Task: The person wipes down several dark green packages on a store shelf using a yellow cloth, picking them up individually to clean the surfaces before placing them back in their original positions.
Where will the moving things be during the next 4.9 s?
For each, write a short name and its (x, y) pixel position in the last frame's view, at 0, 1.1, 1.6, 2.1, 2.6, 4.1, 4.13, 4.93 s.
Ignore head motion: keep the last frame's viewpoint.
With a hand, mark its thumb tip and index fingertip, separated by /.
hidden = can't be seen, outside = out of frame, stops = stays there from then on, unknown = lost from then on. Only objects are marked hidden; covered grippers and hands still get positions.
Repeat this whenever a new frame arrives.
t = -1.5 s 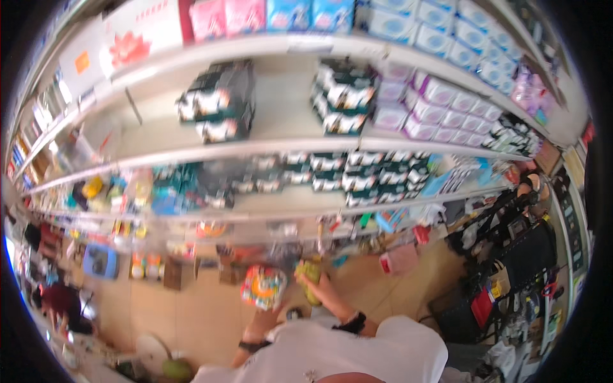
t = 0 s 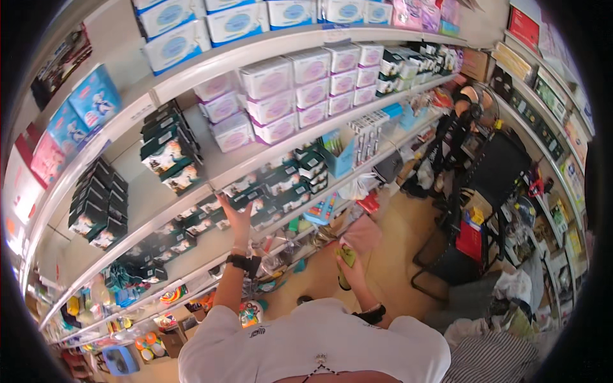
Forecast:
yellow cloth: (346, 260) (349, 270) (330, 274) (321, 272) (244, 250) hidden hidden (170, 309)
dark green peacock package: hidden hidden hidden (244, 190) (240, 263) (200, 296) (203, 298) (186, 276)
left hand: (251, 203)/(217, 194) (252, 189)/(231, 181) (254, 186)/(247, 191) (248, 190)/(234, 186) (237, 266)/(230, 259) (178, 306)/(163, 271) (180, 306)/(163, 271) (183, 299)/(174, 289)
right hand: (338, 257)/(343, 249) (341, 267)/(342, 266) (321, 273)/(322, 267) (312, 275)/(315, 270) (243, 260)/(238, 231) (213, 271)/(191, 261) (213, 273)/(190, 262) (171, 311)/(155, 290)

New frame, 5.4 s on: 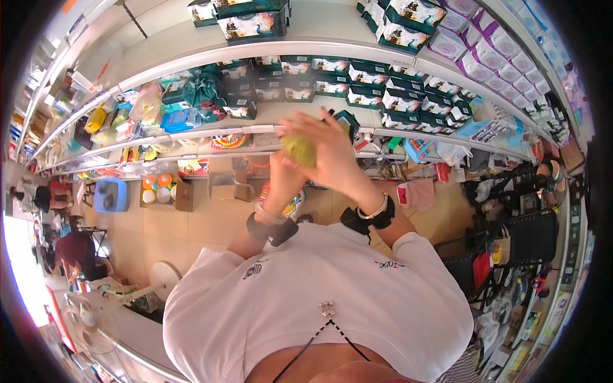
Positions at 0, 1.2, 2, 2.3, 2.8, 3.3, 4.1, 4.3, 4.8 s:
yellow cloth: (300, 150) (377, 190) (362, 196) (358, 192) (383, 145) (402, 118) (371, 158) (333, 192) (256, 226)
dark green peacock package: (340, 126) (186, 27) (220, 14) (209, 15) (201, 20) stops
dark green peacock package: hidden hidden hidden hidden hidden (395, 103) (342, 148) (292, 192) (217, 205)
left hand: (316, 162)/(309, 145) (176, 30)/(168, 27) (220, 23)/(206, 3) (214, 30)/(186, 7) (265, 169)/(261, 149) (272, 217)/(261, 204) (334, 211)/(297, 199) (302, 203)/(275, 197) (208, 212)/(223, 194)
right hand: (294, 150)/(291, 128) (380, 178)/(384, 177) (360, 186)/(360, 184) (358, 187)/(359, 183) (379, 141)/(385, 136) (396, 114)/(400, 94) (359, 152)/(351, 129) (320, 191)/(302, 167) (287, 247)/(247, 235)

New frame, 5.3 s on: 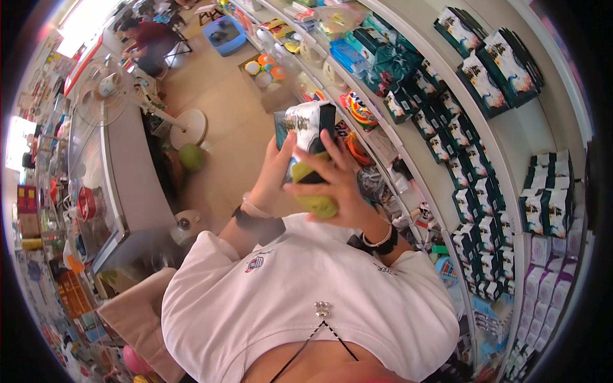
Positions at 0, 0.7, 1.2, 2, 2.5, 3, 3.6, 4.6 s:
yellow cloth: (313, 190) (342, 147) (461, 166) (436, 201) (446, 154) (405, 207) (400, 254) (394, 249)
dark green peacock package: (306, 136) (396, 132) (393, 146) (423, 168) (402, 172) (429, 74) (446, 24) (440, 28)
left hand: (297, 135)/(307, 133) (356, 163)/(343, 133) (376, 124)/(377, 114) (403, 149)/(407, 130) (393, 161)/(402, 167) (399, 69)/(412, 62) (443, 20)/(425, 11) (439, 15)/(420, 12)
right hand: (308, 206)/(299, 178) (343, 146)/(352, 115) (450, 168)/(460, 133) (439, 217)/(442, 172) (422, 159)/(437, 128) (408, 208)/(422, 190) (402, 251)/(413, 244) (391, 248)/(401, 242)

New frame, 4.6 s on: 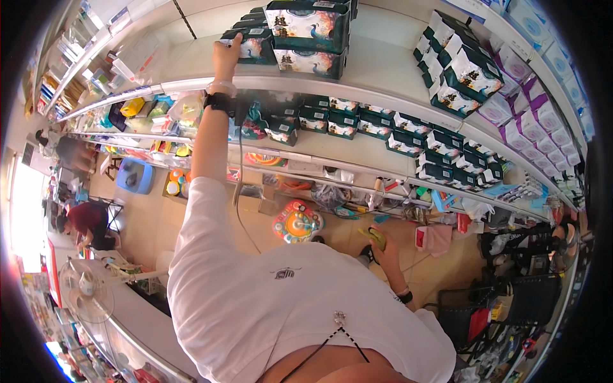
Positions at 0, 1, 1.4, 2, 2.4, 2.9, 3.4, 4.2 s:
yellow cloth: (374, 238) (438, 161) (437, 154) (429, 230) (469, 205) (416, 229) (387, 190) (334, 196)
dark green peacock package: hidden (444, 144) (440, 139) (424, 208) (443, 222) (424, 212) (352, 213) (307, 193)
left hand: (243, 36)/(231, 47) (248, 193)/(243, 184) (304, 213)/(299, 201) (417, 213)/(404, 194) (433, 210)/(425, 204) (418, 227)/(410, 206) (316, 198)/(316, 185) (331, 224)/(308, 180)
right hand: (372, 240)/(376, 228) (437, 156)/(446, 146) (439, 151)/(442, 137) (428, 221)/(431, 205) (472, 198)/(472, 193) (418, 237)/(418, 215) (403, 212)/(381, 159) (329, 207)/(332, 184)

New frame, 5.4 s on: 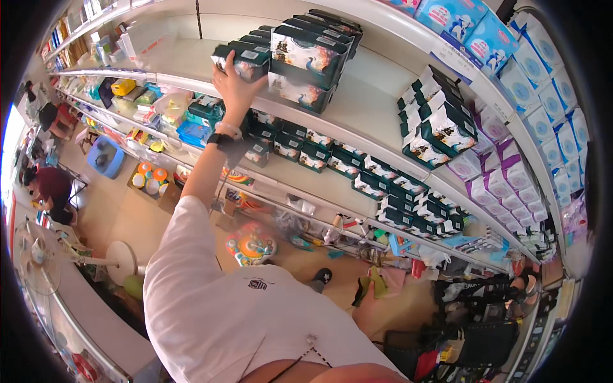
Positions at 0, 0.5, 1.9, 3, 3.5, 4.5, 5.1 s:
yellow cloth: (372, 283) (361, 266) (428, 283) (438, 273) (370, 249) (314, 213) (307, 211)
dark green peacock package: hidden hidden (435, 200) (431, 210) (389, 219) (298, 235) (221, 168)
left hand: (265, 75)/(231, 52) (255, 78)/(239, 56) (427, 202)/(428, 182) (420, 216)/(418, 198) (367, 236)/(364, 223) (308, 276)/(276, 211) (234, 184)/(211, 140)
right hand: (374, 278)/(380, 274) (358, 267)/(364, 262) (426, 283)/(430, 282) (434, 273)/(440, 268) (366, 257)/(372, 239) (316, 225)/(295, 217) (312, 209)/(311, 200)

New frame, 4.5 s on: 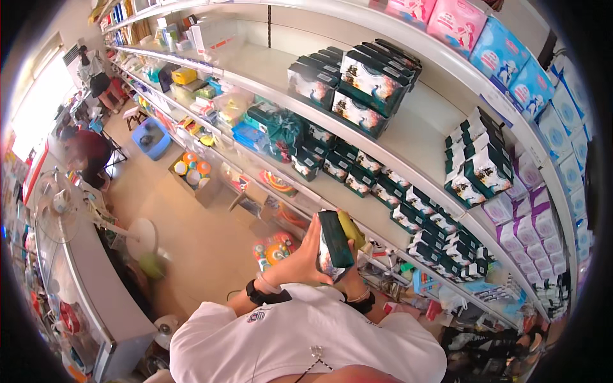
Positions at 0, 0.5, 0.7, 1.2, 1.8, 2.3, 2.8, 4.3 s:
yellow cloth: (351, 229) (344, 226) (356, 249) (364, 275) (361, 272) (379, 270) (412, 300) (419, 277)
dark green peacock package: (333, 245) (278, 164) (274, 65) (350, 33) (356, 45) hidden hidden hidden
dark green peacock package: hidden hidden hidden hidden hidden hidden (438, 240) (442, 263)
left hand: (335, 285)/(318, 217) (288, 181)/(271, 138) (298, 83)/(264, 51) (368, 50)/(350, 25) (357, 54)/(354, 32) (308, 79)/(294, 59) (427, 245)/(437, 233) (415, 266)/(418, 252)
right hand: (351, 240)/(331, 229) (350, 224)/(349, 217) (363, 245)/(365, 240) (373, 270)/(374, 267) (364, 276)/(373, 267) (388, 267)/(385, 267) (409, 302)/(416, 297) (418, 279)/(431, 262)

